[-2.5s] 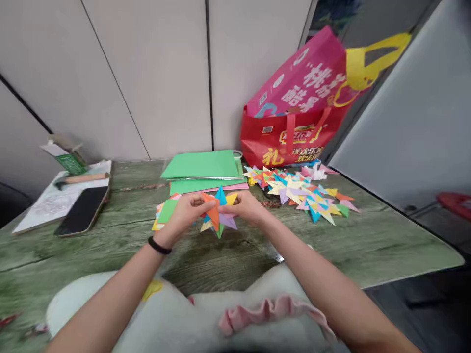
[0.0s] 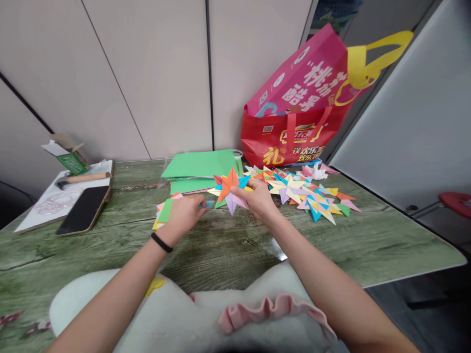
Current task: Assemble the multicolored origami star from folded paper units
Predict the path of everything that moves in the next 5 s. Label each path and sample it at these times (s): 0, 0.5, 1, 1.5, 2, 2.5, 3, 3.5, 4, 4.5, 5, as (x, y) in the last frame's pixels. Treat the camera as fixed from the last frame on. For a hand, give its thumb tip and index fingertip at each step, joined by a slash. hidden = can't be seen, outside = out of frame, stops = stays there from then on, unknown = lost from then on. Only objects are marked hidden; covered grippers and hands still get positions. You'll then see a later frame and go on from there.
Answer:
light blue folded paper unit: (208, 205) (201, 192) (204, 193) (201, 195) (203, 197) (205, 199) (203, 206) (202, 206) (202, 206) (203, 205) (201, 202)
left hand: (205, 209)/(204, 211) (208, 194)/(199, 192) (209, 194)/(202, 188) (205, 188)/(201, 191) (198, 189)/(202, 183) (199, 192)/(203, 186) (201, 198)/(204, 193) (198, 198)/(201, 194) (199, 199)/(200, 194) (199, 202)/(202, 197) (200, 195)/(193, 194)
right hand: (230, 188)/(235, 188) (230, 190)/(236, 192) (225, 194)/(231, 195) (229, 191)/(236, 194) stops

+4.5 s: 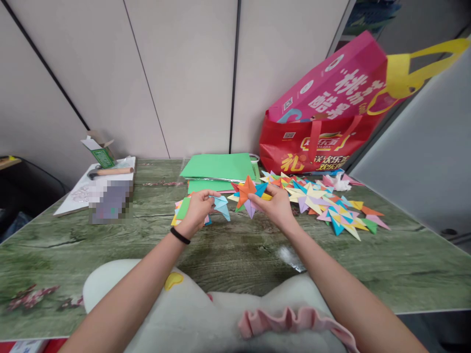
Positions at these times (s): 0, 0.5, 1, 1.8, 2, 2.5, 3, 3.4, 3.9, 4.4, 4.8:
light blue folded paper unit: (222, 205) (221, 202) (221, 202) (218, 197) (219, 197) (216, 197) (216, 198) (216, 198) (222, 198) (221, 195) (230, 202)
left hand: (217, 201)/(221, 196) (220, 194)/(213, 192) (221, 195)/(219, 192) (226, 193)/(213, 188) (226, 193)/(213, 189) (220, 185)/(214, 189) (225, 188)/(213, 187) (222, 185)/(213, 187) (227, 192)/(218, 189) (224, 189)/(216, 179) (230, 191)/(226, 188)

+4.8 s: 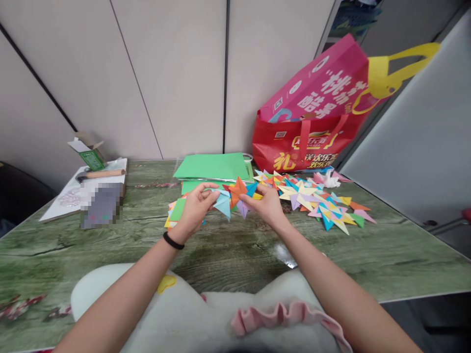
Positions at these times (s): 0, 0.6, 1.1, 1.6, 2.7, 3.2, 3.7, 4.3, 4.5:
right hand: (241, 195)/(245, 197) (240, 195)/(247, 198) (239, 196)/(248, 200) (237, 197)/(241, 197) (241, 194)/(246, 197) (240, 197)/(246, 200) (235, 201)/(244, 204) stops

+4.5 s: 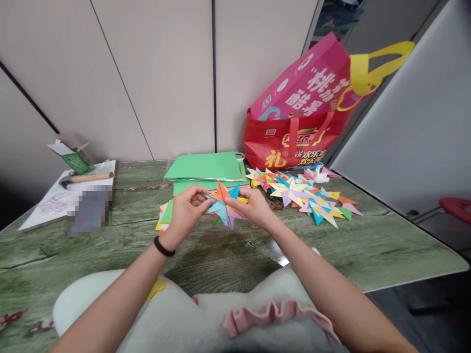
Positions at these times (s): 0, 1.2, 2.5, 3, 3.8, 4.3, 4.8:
right hand: (225, 199)/(236, 206) (224, 201)/(240, 207) (223, 209)/(228, 209) (224, 207)/(231, 208) (224, 207)/(235, 209) (223, 208)/(232, 209) (224, 206)/(225, 204)

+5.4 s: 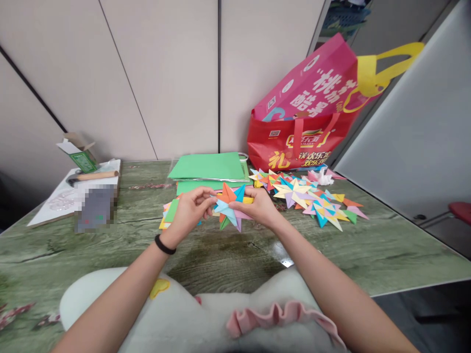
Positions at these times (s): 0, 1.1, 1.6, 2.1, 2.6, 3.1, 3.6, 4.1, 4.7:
left hand: (220, 200)/(217, 197) (223, 199)/(213, 200) (220, 199)/(214, 200) (221, 201)/(223, 197) (221, 202)/(222, 205) (222, 201)/(215, 198) (221, 199)/(213, 195) (221, 197)/(216, 200) (227, 204)/(224, 203)

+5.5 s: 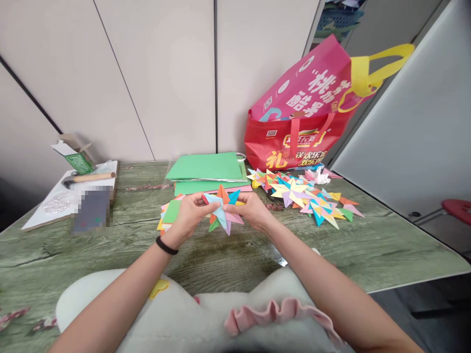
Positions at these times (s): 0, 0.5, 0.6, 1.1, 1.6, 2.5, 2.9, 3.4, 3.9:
light blue folded paper unit: (217, 207) (221, 200) (222, 196) (218, 197) (220, 195) (225, 199) (225, 197) stops
right hand: (223, 209)/(222, 203) (223, 202)/(225, 199) (224, 199)/(226, 197) (221, 209)/(225, 204) (221, 207)/(222, 199) stops

